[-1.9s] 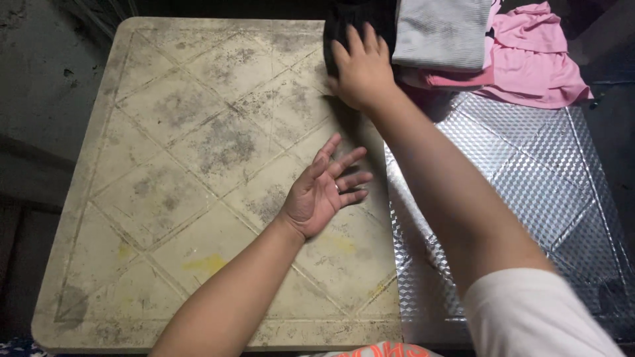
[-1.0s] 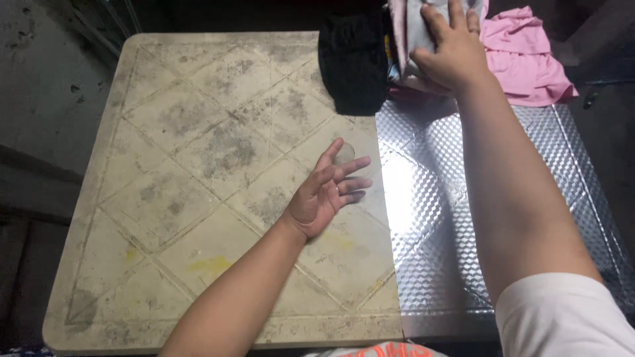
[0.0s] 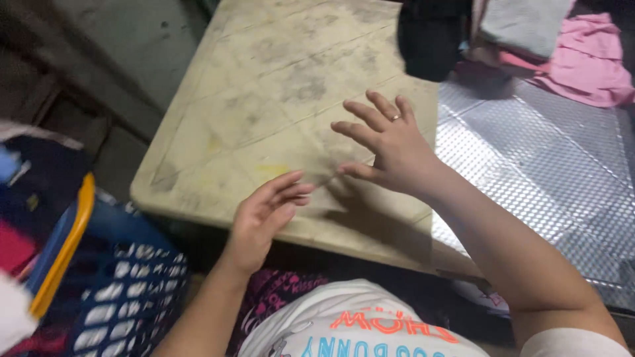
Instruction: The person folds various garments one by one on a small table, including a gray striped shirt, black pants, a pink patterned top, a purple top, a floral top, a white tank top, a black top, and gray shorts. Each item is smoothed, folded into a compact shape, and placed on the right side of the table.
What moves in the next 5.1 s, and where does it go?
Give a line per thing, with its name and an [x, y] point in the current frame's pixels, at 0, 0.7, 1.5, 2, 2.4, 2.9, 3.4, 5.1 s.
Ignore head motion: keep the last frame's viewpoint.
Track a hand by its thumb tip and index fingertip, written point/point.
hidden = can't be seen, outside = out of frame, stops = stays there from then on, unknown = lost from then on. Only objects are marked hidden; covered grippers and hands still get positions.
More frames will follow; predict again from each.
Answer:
pale pink patterned top: hidden outside outside outside [119, 204] [313, 168] [357, 98] [401, 93]
left hand: [292, 208]/[298, 175] outside outside outside [103, 262]/[68, 255] [227, 112]/[232, 100] [266, 103]/[275, 97] [256, 92]/[257, 83]
right hand: [341, 172]/[336, 126] [106, 282]/[36, 248] outside outside [336, 157]/[328, 159] [478, 168]/[489, 130] unknown

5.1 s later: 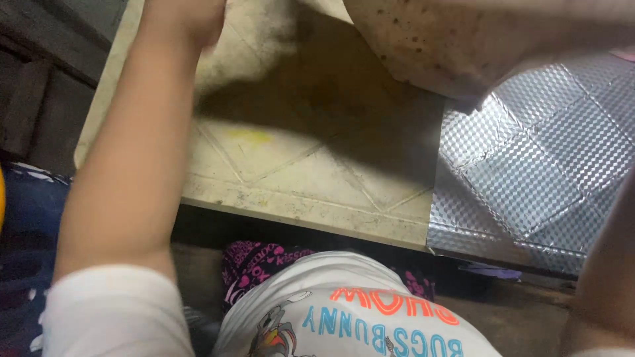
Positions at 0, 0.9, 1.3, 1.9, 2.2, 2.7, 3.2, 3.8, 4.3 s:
pale pink patterned top: [466, 45] [376, 164] [383, 167] [370, 152] [358, 133] [380, 134] [374, 134] [374, 136] [369, 123]
left hand: [256, 34]/[256, 20] [354, 63]/[343, 44] [354, 77]/[356, 62] [330, 82]/[336, 52] [321, 65]/[326, 34] [346, 162]/[360, 101] [287, 211]/[299, 145] [252, 179]/[261, 162] [250, 129]/[254, 120]
right hand: [584, 174]/[564, 168] [453, 99]/[459, 91] [447, 110]/[461, 107] [497, 72]/[499, 59] [486, 59]/[480, 48] [437, 189]/[424, 178] [437, 265]/[412, 234] [453, 244]/[448, 231] [471, 139]/[486, 132]

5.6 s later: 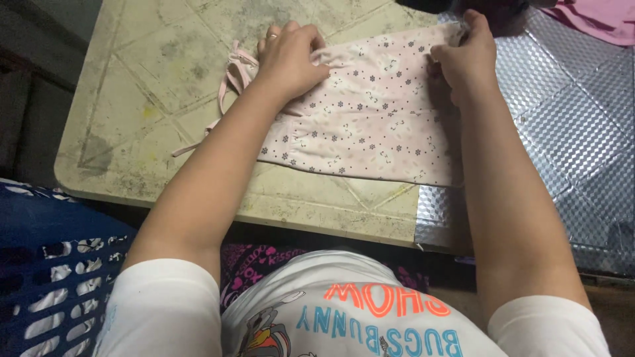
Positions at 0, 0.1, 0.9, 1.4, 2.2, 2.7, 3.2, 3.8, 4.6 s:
pale pink patterned top: [362, 111] [363, 112] [357, 144] [349, 144] [348, 143] [273, 131] [290, 132] [326, 123] [394, 137]
left hand: [326, 72]/[319, 43] [323, 75]/[319, 53] [283, 161]/[290, 132] [338, 151]/[317, 95] [342, 185]/[335, 129] [359, 225]/[347, 178] [322, 187]/[307, 135] [279, 133]/[322, 125] [361, 96]/[401, 101]
right hand: [435, 51]/[464, 12] [437, 56]/[462, 18] [456, 188]/[451, 165] [365, 156]/[374, 108] [444, 160]/[464, 123] [293, 122]/[288, 70] [347, 152]/[360, 111] [358, 164]/[337, 141] [422, 162]/[436, 97]

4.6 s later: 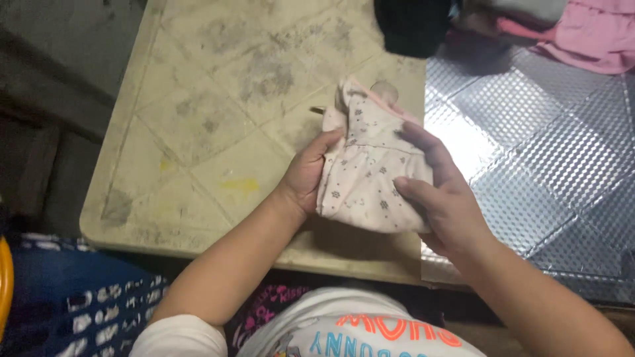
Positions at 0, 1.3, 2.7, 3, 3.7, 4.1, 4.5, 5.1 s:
pale pink patterned top: [372, 164] outside hidden hidden hidden [363, 54] stops
purple velvet top: hidden hidden hidden hidden outside [318, 166] [348, 154] [351, 179]
dark floral top: hidden hidden hidden hidden outside [158, 241] [136, 184] [136, 158]
left hand: [340, 129]/[377, 131] [369, 140]/[370, 129] outside outside outside [217, 207]/[191, 174] [198, 130]/[167, 117] [317, 141]/[309, 126]
right hand: [396, 184]/[406, 126] [369, 38]/outside outside unknown

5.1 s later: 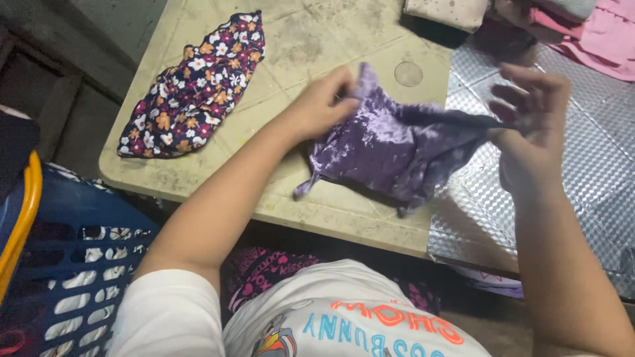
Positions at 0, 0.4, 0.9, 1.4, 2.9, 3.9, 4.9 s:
purple velvet top: [392, 147] [413, 134] [482, 29] [384, 146] [380, 146] [398, 146] [401, 141]
left hand: [358, 108]/[352, 93] [394, 79]/[406, 43] unknown
right hand: [486, 130]/[513, 85] [456, 62]/[459, 41] [541, 79]/[533, 85] [423, 245]/[413, 225] [432, 164]/[434, 160] [433, 156]/[448, 135] [408, 148]/[423, 97]

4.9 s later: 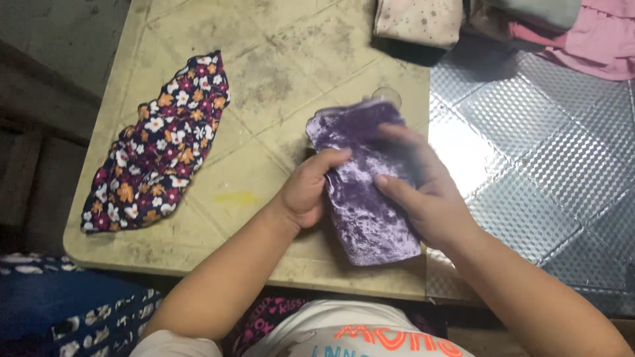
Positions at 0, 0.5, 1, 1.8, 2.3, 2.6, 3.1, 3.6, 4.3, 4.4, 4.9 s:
purple velvet top: [365, 183] outside outside [396, 22] [396, 22] [396, 22] [396, 22] hidden hidden hidden hidden
dark floral top: [159, 151] [159, 151] [159, 151] [159, 151] [195, 162] [234, 165] [236, 152] [327, 169] [334, 173] [335, 170] [340, 219]
left hand: [345, 149]/[367, 149] [353, 158]/[372, 127] [375, 168]/[381, 131] [362, 192]/[361, 187] [282, 225]/[273, 226] [205, 235]/[185, 219] [274, 239]/[259, 210] [278, 223]/[261, 184] [311, 199]/[317, 185] [315, 208]/[321, 203] [223, 233]/[230, 234]
right hand: [380, 179]/[388, 125] outside outside [238, 116]/[221, 85] [238, 153]/[219, 141] [320, 174]/[303, 164] [292, 248]/[250, 210] [422, 226]/[413, 204] [373, 167]/[372, 131] [346, 156]/[347, 117] [445, 164]/[455, 142]

